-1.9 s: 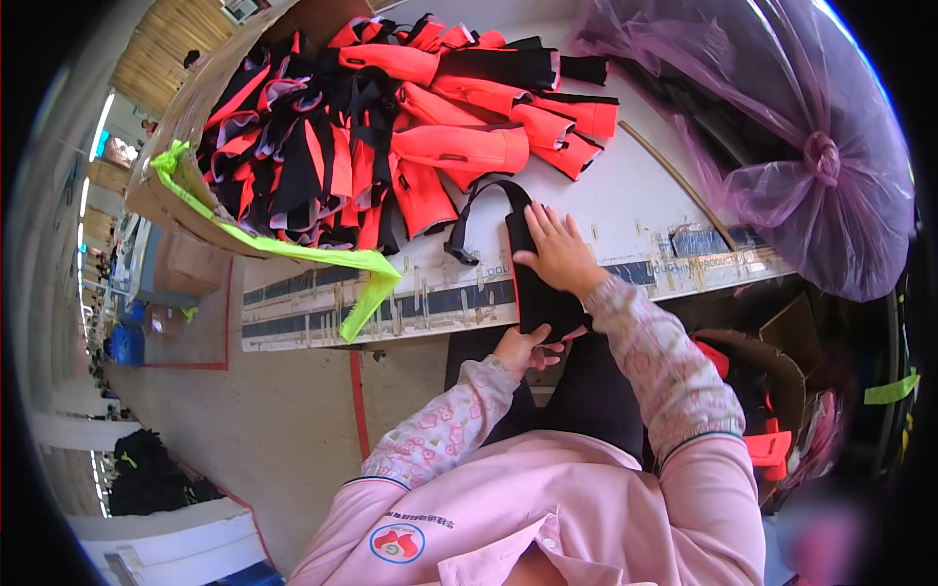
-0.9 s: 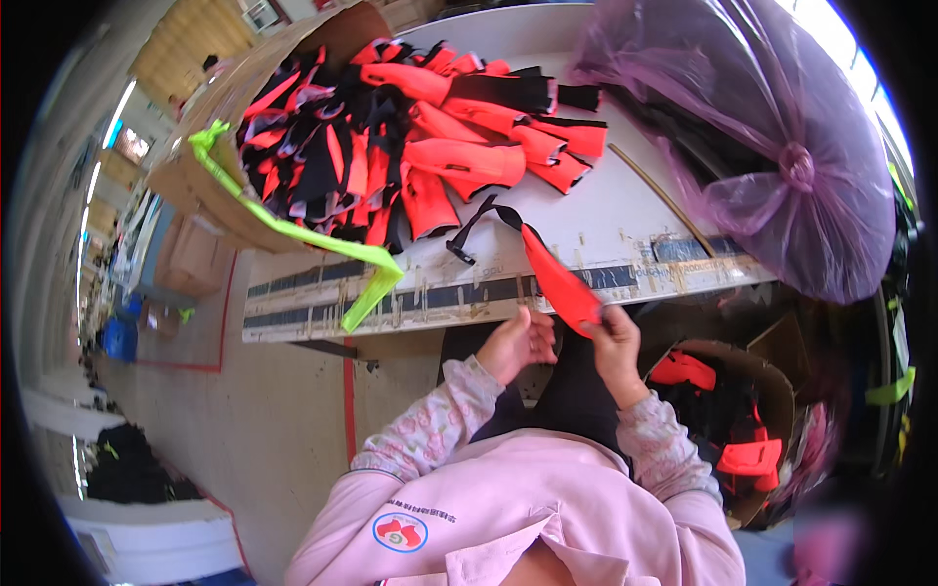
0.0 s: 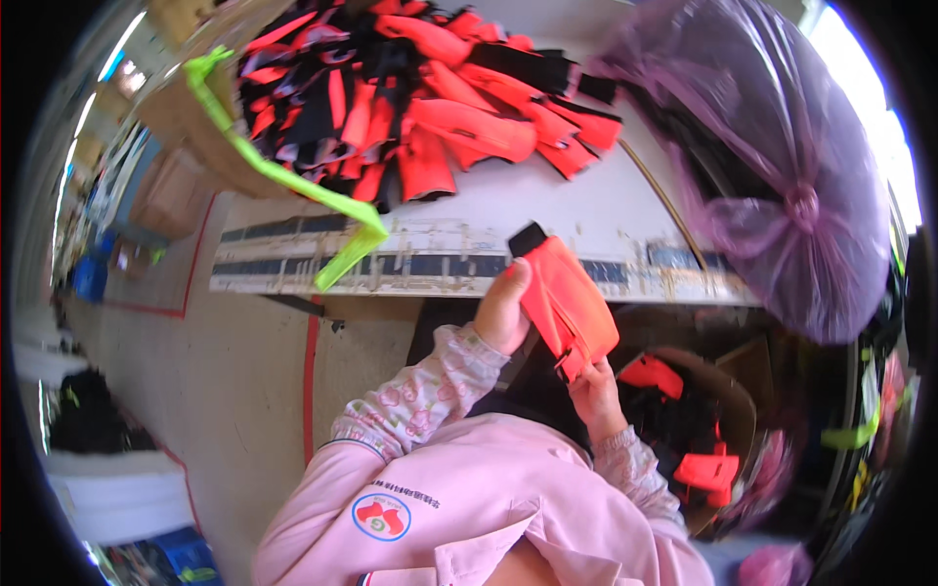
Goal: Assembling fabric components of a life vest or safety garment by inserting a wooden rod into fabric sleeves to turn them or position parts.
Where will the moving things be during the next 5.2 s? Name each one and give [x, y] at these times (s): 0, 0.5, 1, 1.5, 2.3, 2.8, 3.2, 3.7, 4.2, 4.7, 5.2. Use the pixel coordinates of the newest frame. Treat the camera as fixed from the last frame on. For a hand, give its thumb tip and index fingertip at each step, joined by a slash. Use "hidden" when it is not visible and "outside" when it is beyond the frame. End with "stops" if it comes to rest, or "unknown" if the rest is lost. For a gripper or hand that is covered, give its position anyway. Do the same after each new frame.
orange and black zippered fabric sleeve with strap: [566, 303] [552, 275] [517, 272] [496, 222] [527, 254] [554, 275] [625, 279] hidden hidden hidden hidden
orange and black zippered fabric sleeve with strap: [472, 129] [472, 129] [472, 129] [472, 129] [472, 129] [472, 129] [472, 129] [472, 129] [482, 127] [563, 291] [561, 259]
wooden stick: [667, 201] [667, 201] [657, 189] [603, 309] [576, 343] [681, 345] [744, 344] [675, 254] [665, 209] stops
left hand: [521, 260]/[553, 254] [536, 251]/[539, 235] [500, 236]/[502, 225] [468, 179]/[472, 175] [512, 213]/[516, 208] [551, 241]/[553, 234] [618, 287]/[623, 267] [444, 127]/[436, 140] [438, 132]/[439, 136] [544, 237]/[558, 240] [481, 73]/[511, 83]
right hand: [586, 358]/[587, 334] [619, 316]/[607, 320] [690, 248]/[692, 241] [645, 369]/[646, 369] [611, 377]/[610, 398] [583, 361]/[582, 383] [731, 408]/[722, 417] [703, 327]/[706, 322] [650, 266]/[661, 247] [575, 291]/[558, 271] [561, 275]/[570, 242]

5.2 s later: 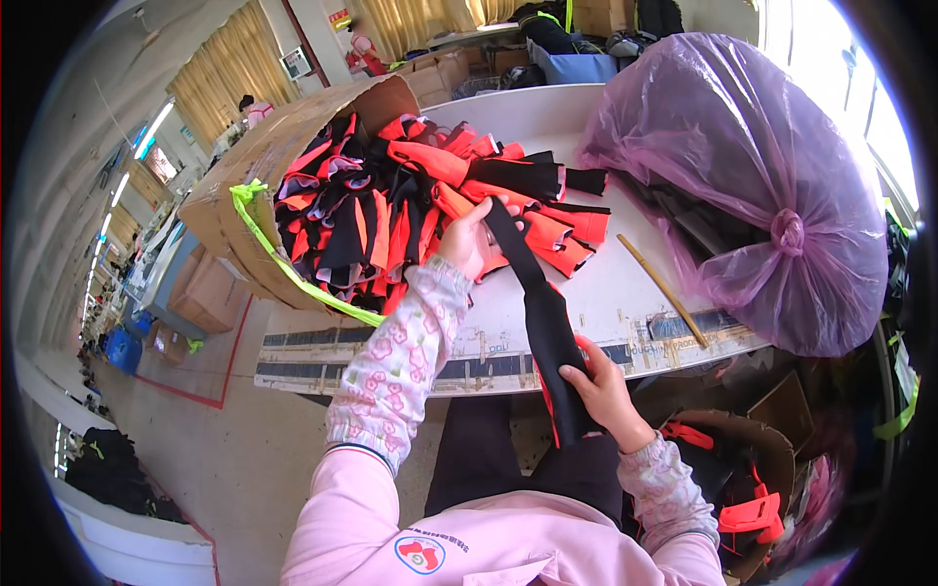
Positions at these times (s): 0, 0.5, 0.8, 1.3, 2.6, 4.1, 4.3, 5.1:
orange and black zippered fabric sleeve with strap: [557, 359] [552, 369] [528, 349] [535, 354] stops
wooden stick: [664, 289] [664, 289] [664, 289] [664, 289] [664, 289] [603, 395] [593, 464] [562, 405]
left hand: [481, 202]/[508, 207] [530, 429]/[534, 426] [528, 396]/[539, 396] [535, 401]/[546, 401] [550, 401]/[554, 388] [549, 393]/[561, 389] [550, 394]/[564, 392] [559, 401]/[568, 412]
right hand: [565, 371]/[572, 341] [552, 365]/[566, 351] [543, 367]/[557, 340] [564, 400]/[555, 370] [516, 379]/[529, 340] [652, 460]/[647, 457] [647, 510]/[639, 518] [570, 417]/[565, 434]

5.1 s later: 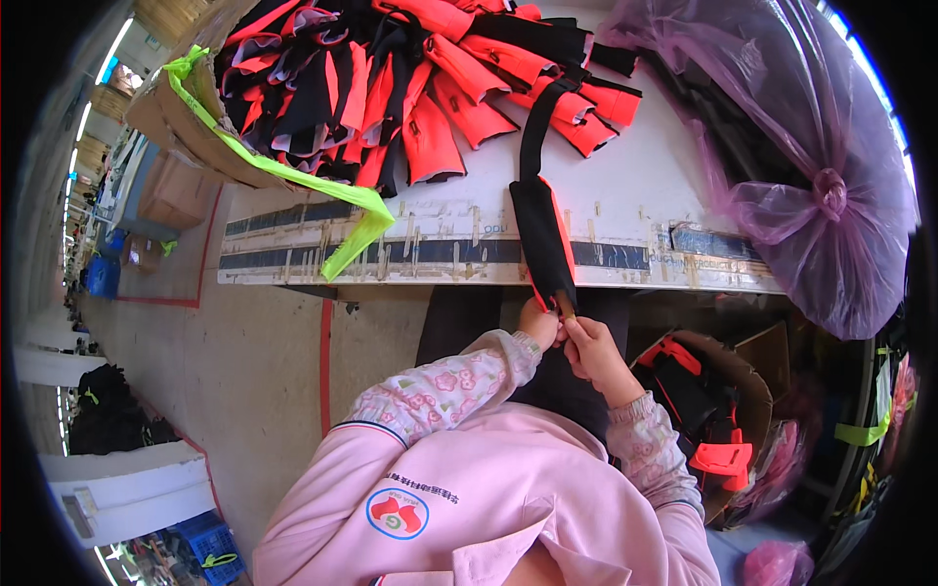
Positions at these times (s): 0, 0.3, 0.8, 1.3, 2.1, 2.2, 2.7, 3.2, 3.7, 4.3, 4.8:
orange and black zippered fabric sleeve with strap: [542, 242] [547, 245] [543, 243] [556, 241] [557, 238] [560, 239] [555, 242] [563, 238] [489, 183] [555, 245] [563, 243]
wooden stick: [564, 305] [569, 318] [565, 312] [582, 338] [558, 324] [571, 315] [568, 323] [567, 305] [595, 299] [683, 198] [683, 198]
left hand: [559, 298]/[567, 312] [557, 298]/[571, 305] [559, 307]/[568, 315] [564, 290]/[579, 297] [560, 293]/[572, 302] [558, 294]/[570, 303] [560, 296]/[570, 307] [561, 292]/[568, 301] [510, 239]/[525, 247] [549, 304]/[561, 319] [566, 298]/[578, 306]
right hand: [573, 322]/[565, 341] [578, 342]/[570, 361] [568, 330]/[568, 346] [590, 387]/[579, 404] [562, 365]/[550, 381] [573, 348]/[560, 363] [579, 363]/[569, 378] [566, 318]/[554, 328] [642, 359]/[648, 360] [728, 166]/[727, 162] [744, 161]/[750, 146]

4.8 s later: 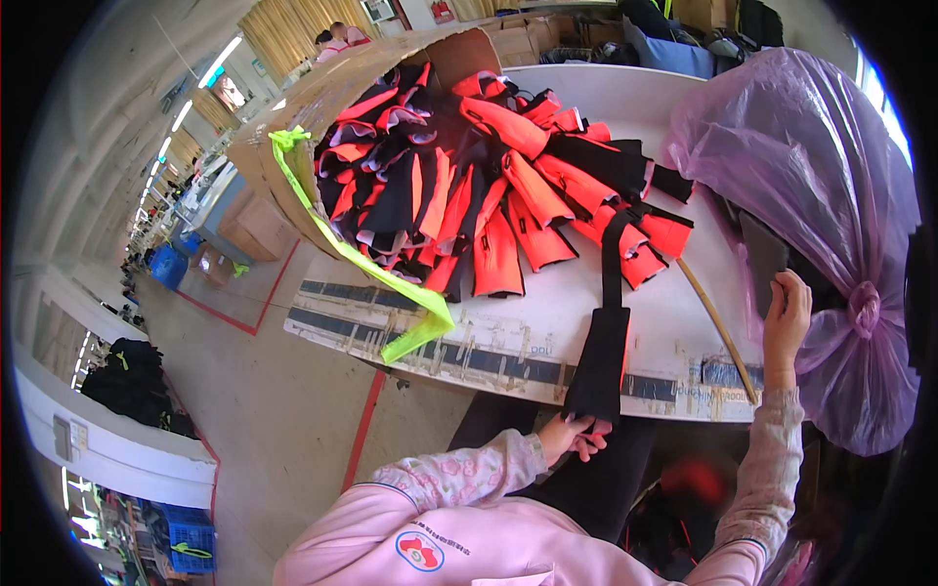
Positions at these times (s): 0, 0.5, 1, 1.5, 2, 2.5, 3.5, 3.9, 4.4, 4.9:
orange and black zippered fabric sleeve with strap: [599, 365] [606, 349] [604, 352] [601, 353] [603, 356] [607, 359] [609, 347] [611, 360] [637, 365] [618, 347]
dark gray foam pad: [764, 264] [621, 469] [601, 463] [592, 431] [582, 420] hidden hidden hidden hidden hidden
left hand: [593, 416]/[604, 424] [606, 397]/[616, 400] [598, 401]/[612, 400] [589, 396]/[613, 401] [598, 418]/[607, 407] [596, 416]/[603, 405] [604, 411]/[606, 415] [593, 414]/[595, 392] [614, 409]/[623, 409] [615, 405]/[617, 416]
right hand: [777, 288]/[784, 272] [642, 492]/[673, 468] [645, 478]/[644, 460] [602, 476]/[590, 440] [595, 430]/[599, 425] [589, 432]/[591, 435] [598, 393]/[599, 379] [576, 426]/[582, 417] [591, 420]/[596, 417] [599, 405]/[607, 410]

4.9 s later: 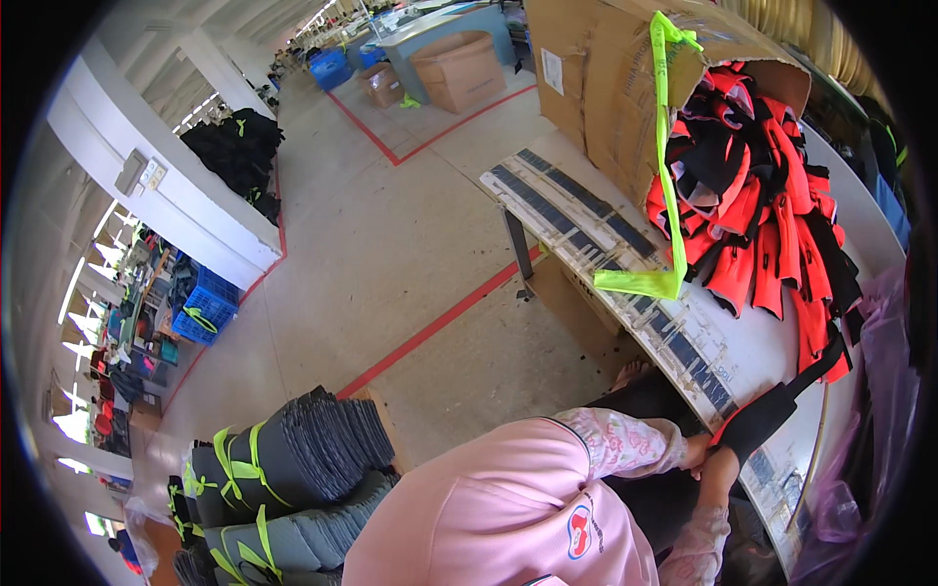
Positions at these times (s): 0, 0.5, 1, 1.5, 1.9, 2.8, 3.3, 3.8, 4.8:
orange and black zippered fabric sleeve with strap: [755, 420] [747, 417] [750, 416] [758, 419] [752, 405] [742, 414] [735, 423] [754, 423] [752, 459]
left hand: [716, 461]/[711, 471] [715, 452]/[715, 456] [714, 454]/[713, 457] [708, 453]/[706, 456] [707, 433]/[712, 442] [697, 453]/[692, 457] [699, 459]/[690, 467] [725, 467]/[711, 480] [785, 442]/[793, 433]
right hand: [710, 453]/[710, 461] [735, 481]/[740, 470] [718, 468]/[720, 475] [727, 457]/[738, 443] [709, 453]/[720, 443] [719, 418]/[751, 397] [768, 364]/[790, 359] [723, 481]/[736, 462] [710, 505]/[718, 494]

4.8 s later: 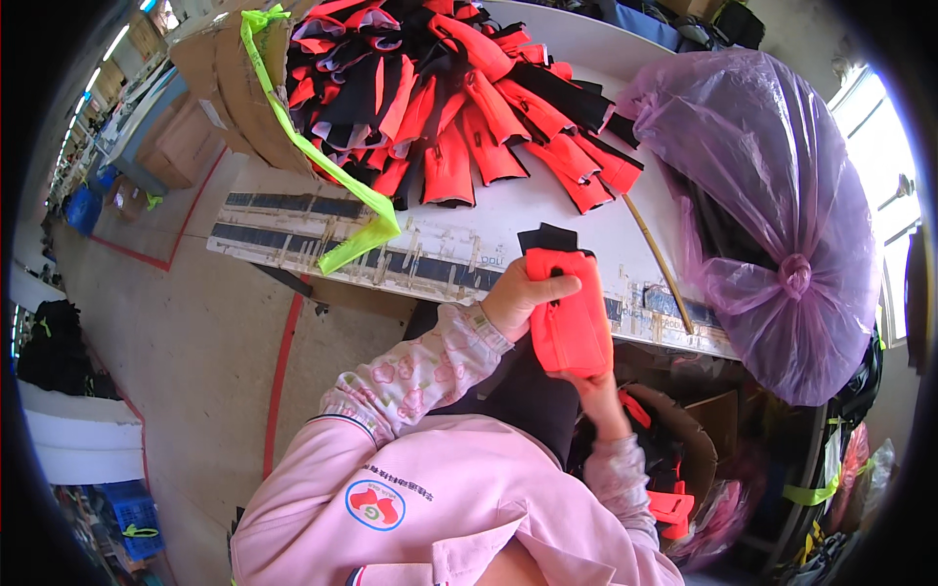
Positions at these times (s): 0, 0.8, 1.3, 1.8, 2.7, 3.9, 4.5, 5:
orange and black zippered fabric sleeve with strap: [569, 314] [507, 254] [531, 269] [553, 276] [522, 250] [615, 292] hidden hidden
wooden stick: [661, 262] [642, 285] [616, 349] [601, 351] [585, 345] [758, 390] [711, 337] [698, 272]
left hand: [573, 284]/[582, 267] [437, 186]/[466, 180] [470, 199]/[499, 199] [530, 234]/[525, 220] [496, 193]/[494, 186] [598, 246]/[602, 238] [675, 490]/[672, 496] [805, 391]/[840, 425]
right hand: [576, 371]/[575, 358] [671, 353]/[667, 360] [648, 391]/[643, 398] [598, 353]/[588, 360] [615, 375]/[611, 382] [720, 444]/[707, 445] [668, 389]/[664, 384] [674, 322]/[678, 316]

